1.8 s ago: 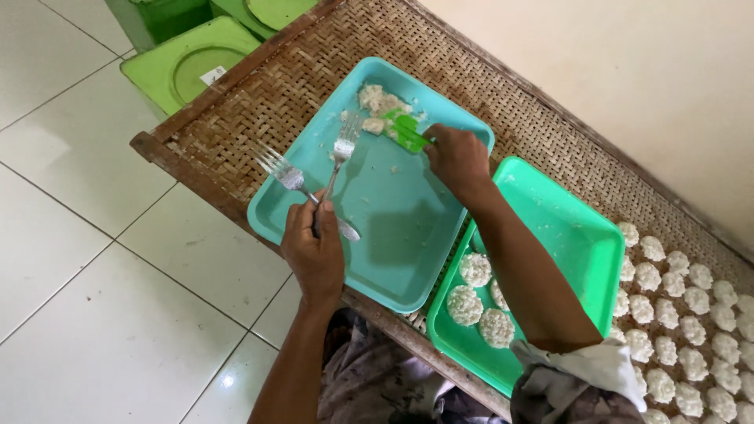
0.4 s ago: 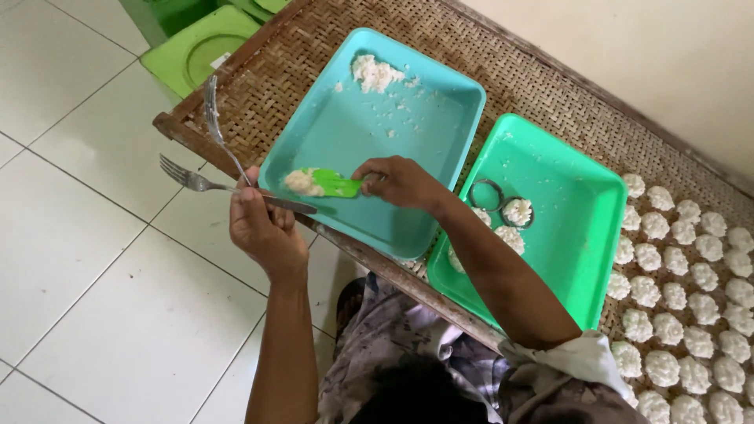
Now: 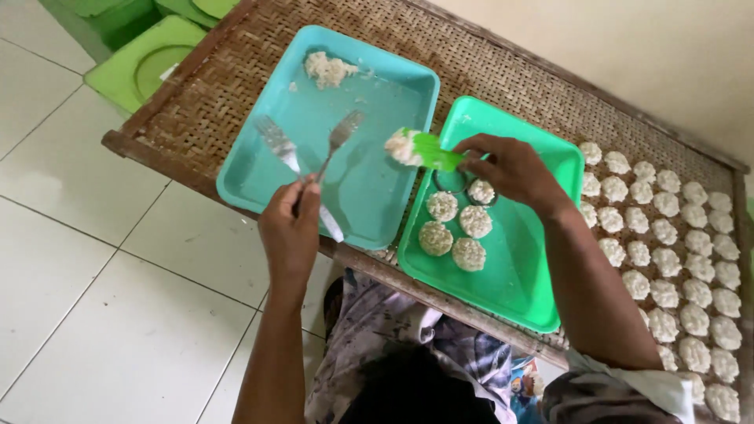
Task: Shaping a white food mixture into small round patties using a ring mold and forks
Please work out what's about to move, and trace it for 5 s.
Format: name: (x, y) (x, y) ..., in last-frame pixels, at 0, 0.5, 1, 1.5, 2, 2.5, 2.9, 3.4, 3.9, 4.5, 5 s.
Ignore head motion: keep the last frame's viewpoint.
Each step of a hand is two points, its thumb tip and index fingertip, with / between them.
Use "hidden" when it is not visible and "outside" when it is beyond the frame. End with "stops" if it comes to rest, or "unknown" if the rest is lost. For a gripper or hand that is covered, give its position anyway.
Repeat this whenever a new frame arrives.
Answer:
green plastic spatula: (445, 158) (509, 184) (508, 180) (511, 180) (514, 180) (504, 158) (391, 211) stops
metal fork: (326, 163) (450, 188) (455, 190) (454, 190) (456, 187) (425, 166) (370, 175) (483, 187) (476, 197) (472, 191) (473, 190)
metal fork: (302, 178) (445, 169) (458, 170) (455, 171) (457, 168) (405, 165) (345, 184) (451, 192) (625, 200) (583, 207) (547, 212)
scoop of white food mixture: (402, 147) (466, 173) (464, 170) (463, 173) stops
left hand: (313, 186)/(314, 180) (443, 198)/(434, 195) (449, 201)/(439, 202) (445, 202)/(436, 204) (450, 199)/(440, 200) (410, 182)/(403, 178) (358, 200)/(357, 191) (472, 212)/(465, 201) (468, 213)/(464, 202) (462, 203)/(459, 194) (462, 205)/(457, 198)
right hand: (469, 169)/(457, 153) (526, 190)/(521, 180) (521, 189)/(522, 179) (530, 190)/(530, 182) (535, 192)/(533, 182) (519, 174)/(517, 161) (396, 224)/(406, 208) (469, 252)/(466, 241) (660, 247)/(654, 250) (603, 223)/(613, 225) (558, 224)/(556, 219)

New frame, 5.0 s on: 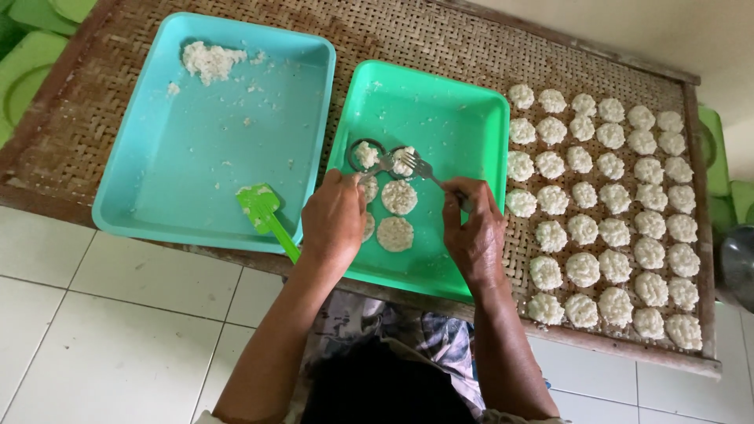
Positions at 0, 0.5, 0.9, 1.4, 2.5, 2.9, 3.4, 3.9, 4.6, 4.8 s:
metal fork: (369, 173) (371, 174) (371, 175) (348, 175) (313, 174) (304, 168) (294, 178) (310, 162) (385, 179) (385, 179)
metal fork: (438, 183) (437, 185) (436, 186) (433, 180) (395, 165) (433, 172) (458, 184) (475, 185) (454, 175) (470, 163)
left hand: (359, 192)/(356, 185) (363, 193)/(359, 188) (363, 194)/(358, 188) (336, 191)/(334, 181) (298, 188)/(293, 185) (285, 182)/(286, 177) (275, 189)/(278, 183) (288, 179)/(293, 168) (377, 190)/(378, 180) (373, 193)/(378, 181)
right hand: (452, 193)/(448, 188) (448, 195)/(442, 191) (444, 197)/(441, 193) (447, 189)/(446, 188) (409, 177)/(404, 174) (455, 177)/(452, 176) (478, 195)/(479, 191) (504, 192)/(503, 189) (473, 178)/(469, 171) (486, 170)/(480, 160)

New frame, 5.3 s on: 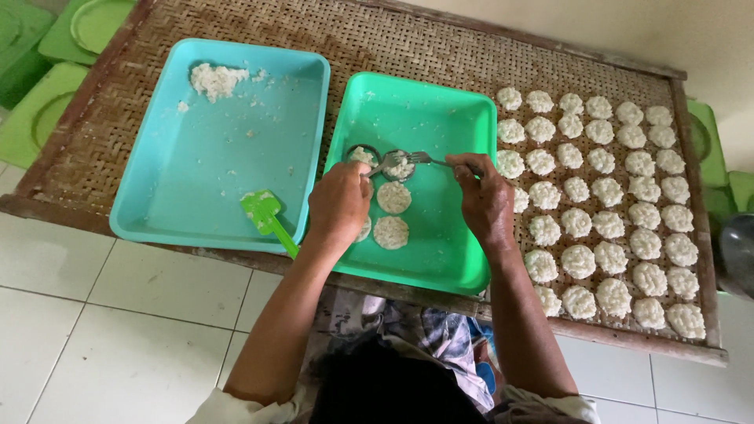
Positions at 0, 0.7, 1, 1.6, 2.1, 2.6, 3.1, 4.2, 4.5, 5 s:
metal fork: (443, 163) (447, 164) (448, 157) (438, 160) (439, 160) (436, 158) (429, 157) (448, 159) (442, 167) (443, 161)
right hand: (460, 172)/(454, 163) (464, 170)/(457, 164) (464, 165)/(456, 157) (451, 166)/(443, 160) (452, 167)/(444, 163) (457, 164)/(449, 160) (443, 161)/(434, 157) (461, 158)/(455, 156) (452, 166)/(447, 164) (461, 163)/(454, 159)

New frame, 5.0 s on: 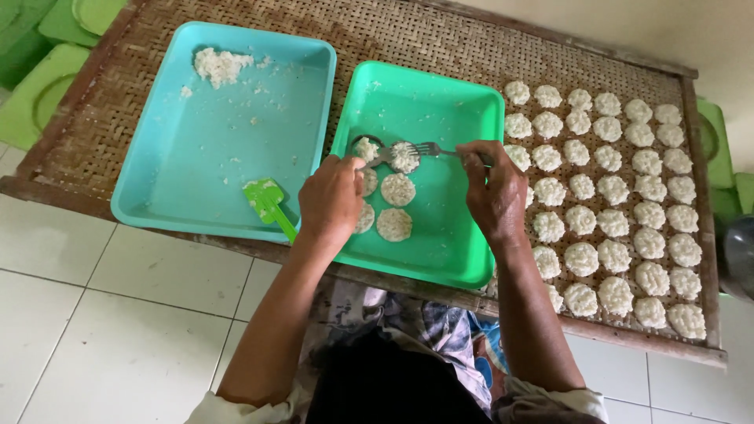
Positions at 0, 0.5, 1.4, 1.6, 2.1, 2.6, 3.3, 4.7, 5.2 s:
metal fork: (370, 164) (367, 166) (367, 165) (366, 167) (374, 174) (383, 172) (379, 177) (338, 169) (337, 166)
metal fork: (452, 153) (433, 152) (433, 154) (433, 156) (444, 157) (455, 157) (453, 152) (404, 144) (397, 138)
left hand: (356, 178)/(359, 170) (357, 180)/(358, 171) (356, 179)/(357, 171) (354, 183)/(356, 175) (362, 186)/(362, 180) (371, 183)/(374, 176) (365, 186)/(370, 179) (326, 185)/(328, 176) (324, 180)/(327, 173)
right hand: (471, 155)/(463, 151) (445, 151)/(438, 148) (447, 148)/(442, 150) (451, 151)/(443, 153) (459, 154)/(451, 153) (470, 153)/(466, 154) (475, 154)/(468, 151) (421, 139)/(415, 137) (410, 135)/(404, 130)

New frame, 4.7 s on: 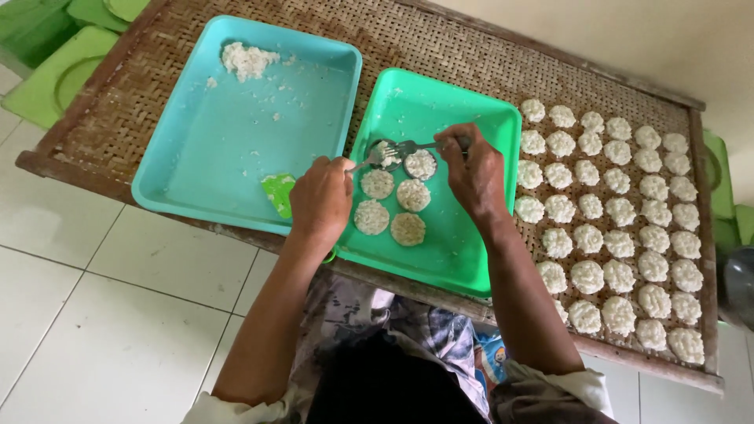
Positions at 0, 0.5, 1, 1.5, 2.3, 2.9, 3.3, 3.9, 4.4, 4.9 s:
metal fork: (429, 145) (422, 139) (422, 140) (418, 140) (416, 143) (412, 138) (426, 135) (427, 146) stops
right hand: (446, 141)/(440, 139) (436, 136)/(430, 131) (433, 139)/(427, 137) (429, 139)/(423, 137) (434, 135)/(427, 137) (429, 130)/(422, 133) (451, 126)/(441, 127) (449, 137)/(439, 140) stops

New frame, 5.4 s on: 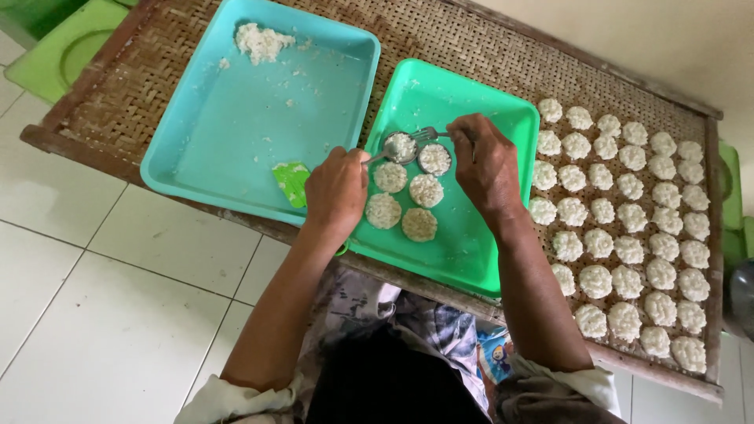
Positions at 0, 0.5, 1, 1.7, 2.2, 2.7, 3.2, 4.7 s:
metal fork: (373, 159) (367, 162) (369, 164) (368, 156) (371, 158) (385, 157) (408, 167) (233, 129)
metal fork: (445, 134) (443, 145) (442, 143) (439, 134) (440, 143) (472, 147) (485, 152) (317, 39)
left hand: (360, 171)/(362, 165) (351, 173)/(353, 167) (354, 174)/(356, 171) (356, 169)/(356, 162) (358, 169)/(359, 163) (371, 171)/(376, 163) (396, 178)/(399, 171) (222, 151)/(227, 135)
right hand: (459, 132)/(451, 131) (459, 142)/(451, 142) (465, 140)/(455, 138) (457, 130)/(449, 130) (459, 140)/(451, 137) (495, 144)/(485, 144) (504, 154)/(495, 150) (333, 27)/(327, 32)

